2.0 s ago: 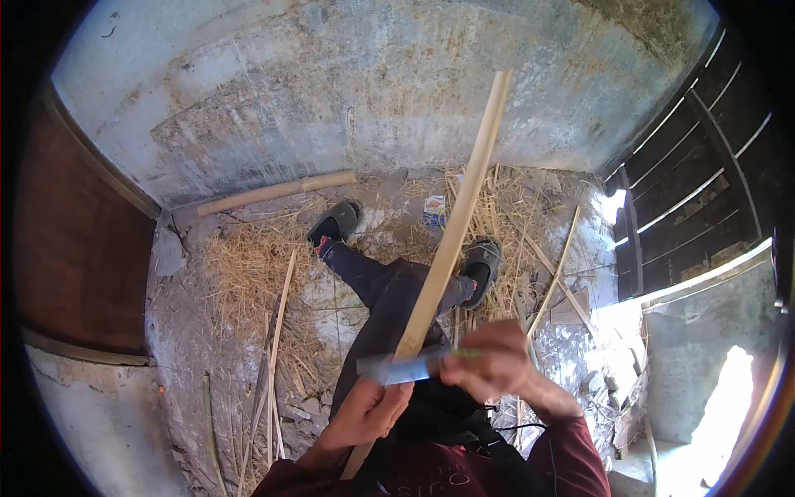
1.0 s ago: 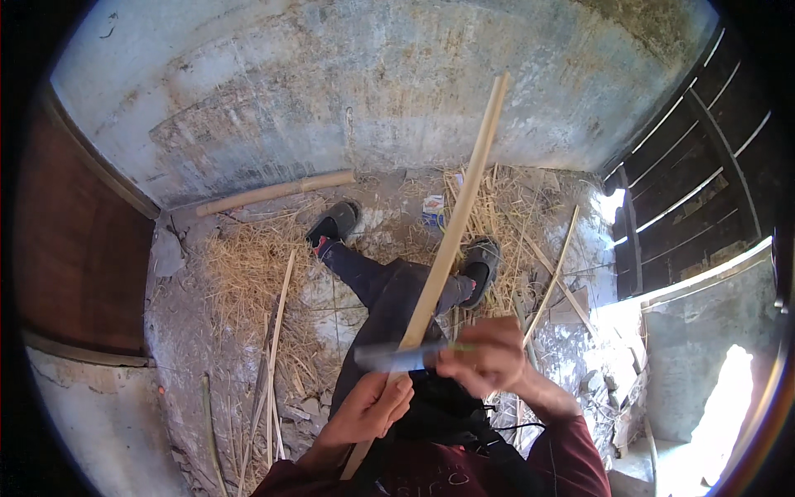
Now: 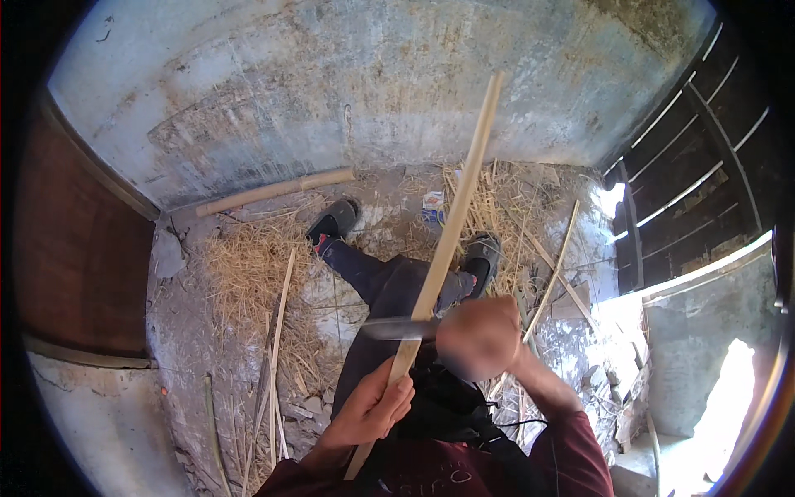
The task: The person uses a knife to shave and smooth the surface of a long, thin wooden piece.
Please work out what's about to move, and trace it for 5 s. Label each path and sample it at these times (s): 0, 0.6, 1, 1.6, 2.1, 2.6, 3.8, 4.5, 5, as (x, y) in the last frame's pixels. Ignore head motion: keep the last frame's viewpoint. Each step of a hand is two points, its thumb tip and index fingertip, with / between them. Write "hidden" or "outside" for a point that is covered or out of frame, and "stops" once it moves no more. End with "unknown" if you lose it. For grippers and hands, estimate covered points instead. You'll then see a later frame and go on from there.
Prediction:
long split bamboo strip: (442, 261) (443, 260) (449, 268) (460, 265) (464, 272) (468, 273) (465, 255) stops
knife with green handle: (430, 328) (428, 325) (441, 314) (461, 307) (480, 274) (529, 213) (442, 334) (458, 318) (448, 337)
left hand: (406, 379)/(425, 362) (406, 377)/(421, 381) (409, 387)/(427, 375) (410, 392)/(424, 381) (409, 397)/(423, 390) (411, 398)/(423, 392) (407, 365)/(418, 368) (408, 368)/(415, 398) (403, 367)/(414, 397)
right hand: (436, 338)/(446, 329) (435, 342)/(443, 330) (443, 330)/(454, 321) (462, 322)/(483, 315) (480, 288)/(499, 286) (527, 227)/(540, 232) (444, 347)/(458, 327) (447, 337)/(471, 330) (444, 349)/(467, 336)

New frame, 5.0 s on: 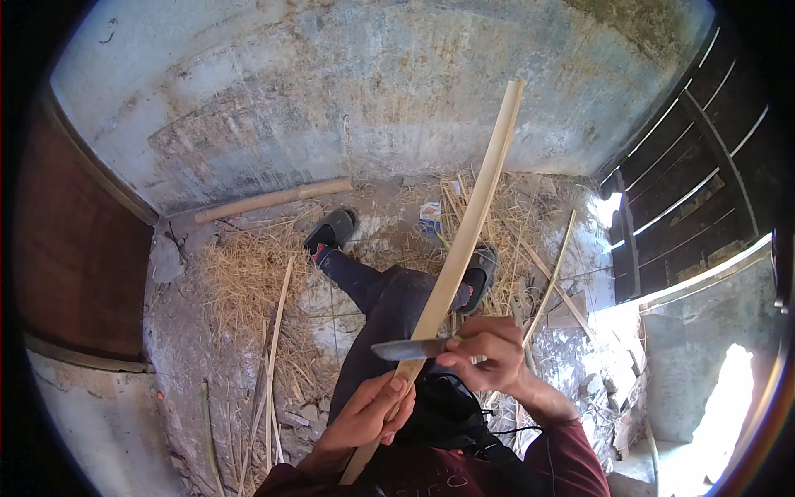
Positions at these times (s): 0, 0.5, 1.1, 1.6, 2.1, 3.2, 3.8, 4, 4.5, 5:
long split bamboo strip: (455, 268) (461, 270) (459, 271) (461, 272) (462, 275) (462, 276) (464, 283) (459, 280) (458, 286) (465, 281)
knife with green handle: (441, 347) (442, 345) (442, 336) (444, 335) (469, 298) (456, 301) (496, 250) (469, 282) (491, 253) (511, 230)
left hand: (397, 376)/(409, 405) (406, 380)/(412, 407) (403, 378)/(411, 405) (405, 377)/(412, 404) (407, 383)/(412, 409) (408, 383)/(409, 412) (408, 386)/(410, 414) stops
right hand: (437, 358)/(460, 345) (435, 357)/(457, 347) (434, 348)/(457, 342) (435, 350)/(458, 345) (450, 323)/(475, 325) (452, 315)/(476, 316) (482, 272)/(505, 283) (476, 278)/(499, 284) (489, 262)/(506, 267) (510, 255)/(523, 248)

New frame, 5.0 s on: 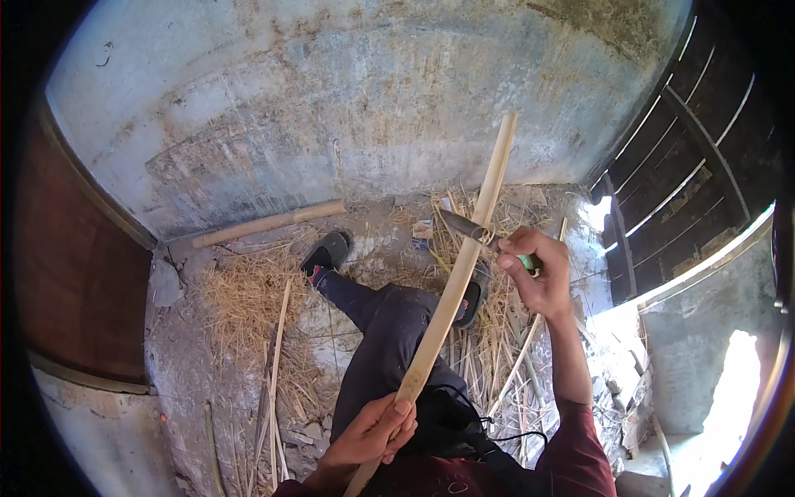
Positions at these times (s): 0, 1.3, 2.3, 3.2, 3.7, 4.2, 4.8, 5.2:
long split bamboo strip: (452, 292) (460, 297) (397, 286) (443, 281) (437, 276) (430, 272) (426, 269) (423, 267)
knife with green handle: (492, 241) (522, 169) (561, 258) (442, 339) (442, 347) (458, 352) (462, 352) (459, 344)
left hand: (401, 398)/(404, 425) (409, 402)/(412, 424) (367, 377)/(376, 402) (394, 384)/(416, 394) (391, 383)/(417, 389) (389, 381)/(413, 389) (390, 385)/(405, 402) (388, 385)/(403, 403)
right hand: (492, 264)/(505, 258) (523, 182)/(529, 186) (554, 264)/(561, 260) (445, 350)/(453, 328) (444, 364)/(454, 345) (463, 364)/(478, 357) (462, 362)/(479, 359) (461, 354)/(477, 350)

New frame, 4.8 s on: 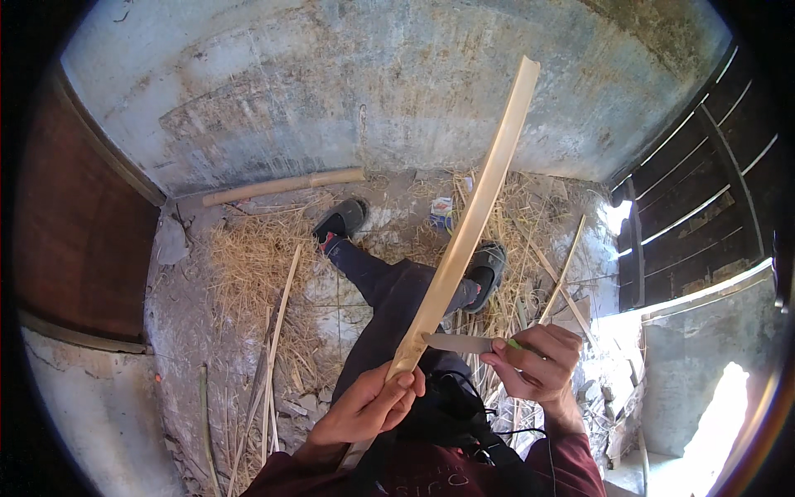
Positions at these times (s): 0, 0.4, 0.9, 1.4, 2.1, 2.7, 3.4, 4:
long split bamboo strip: (458, 251) (455, 249) (475, 270) (455, 256) (457, 258) (454, 270) (466, 267) (471, 267)
knife with green handle: (486, 344) (484, 335) (551, 258) (492, 335) (499, 320) (519, 298) (539, 264) (560, 236)
left hand: (407, 373)/(419, 392) (405, 373)/(417, 392) (414, 392)/(422, 409) (405, 374)/(419, 389) (408, 378)/(415, 397) (403, 376)/(416, 395) (410, 390)/(414, 409) (410, 397)/(414, 415)
right hand: (484, 355)/(502, 354) (484, 346)/(501, 344) (551, 268)/(561, 277) (489, 348)/(507, 338) (494, 326)/(513, 327) (517, 302)/(532, 304) (534, 272)/(551, 276) (558, 242)/(572, 247)

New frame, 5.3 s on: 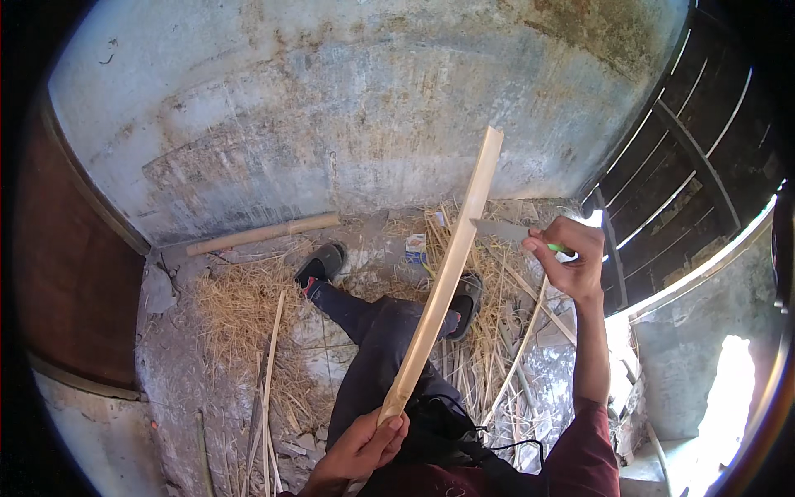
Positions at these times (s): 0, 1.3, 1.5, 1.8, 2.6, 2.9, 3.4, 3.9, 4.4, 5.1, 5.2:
long split bamboo strip: (439, 303) (418, 304) (400, 304) (436, 298) (444, 290) (435, 286) (437, 293) (431, 289) stops
knife with green handle: (527, 235) (570, 178) (566, 199) (530, 270) (436, 353) (435, 357) (433, 351) (434, 356) stops
left hand: (398, 417)/(404, 434) (390, 411)/(396, 425) (374, 390)/(390, 405) (383, 370)/(415, 397) (403, 381)/(410, 387) (404, 382)/(409, 366) (411, 382)/(403, 380) (415, 380)/(404, 374) stops
right hand: (526, 241)/(540, 244) (577, 181)/(589, 191) (567, 209)/(572, 211) (526, 277)/(534, 266) (440, 370)/(447, 347) (436, 372)/(448, 351) (431, 365)/(438, 341) (432, 352)/(444, 349) (426, 364)/(440, 340) (426, 376)/(439, 355) (427, 374)/(440, 355)

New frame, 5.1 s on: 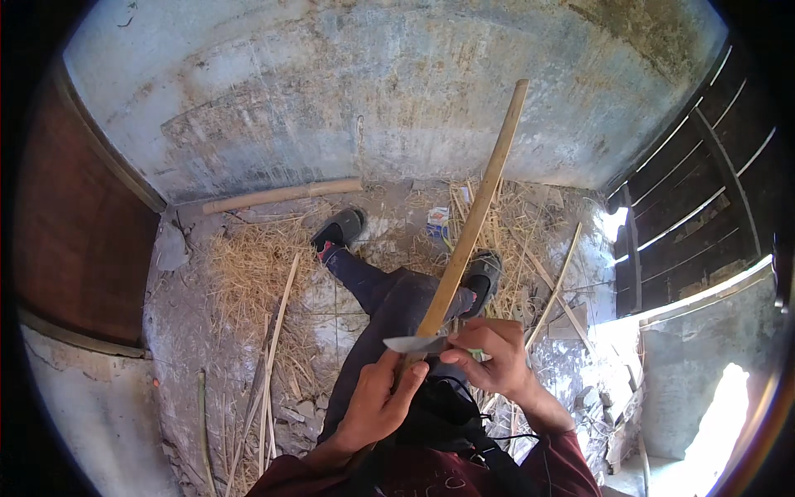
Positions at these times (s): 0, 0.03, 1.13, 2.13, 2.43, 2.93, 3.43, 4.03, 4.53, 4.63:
knife with green handle: (442, 344) (446, 340) (443, 368) (434, 356) (449, 336) (447, 338) (439, 358) (441, 323) (471, 297) (449, 324)
left hand: (424, 365)/(421, 358) (424, 367)/(421, 359) (415, 373)/(417, 369) (413, 377)/(416, 378) (417, 378)/(419, 377) (412, 372)/(418, 377) (407, 374)/(416, 371) (412, 373)/(413, 376) (418, 371)/(418, 383) (419, 372)/(419, 382)
right hand: (439, 359)/(455, 338) (440, 357)/(456, 338) (434, 373)/(456, 358) (429, 366)/(453, 354) (443, 345)/(466, 335) (433, 366)/(457, 350) (432, 377)/(454, 362) (431, 351)/(453, 341) (454, 315)/(479, 312) (446, 337)/(470, 329)

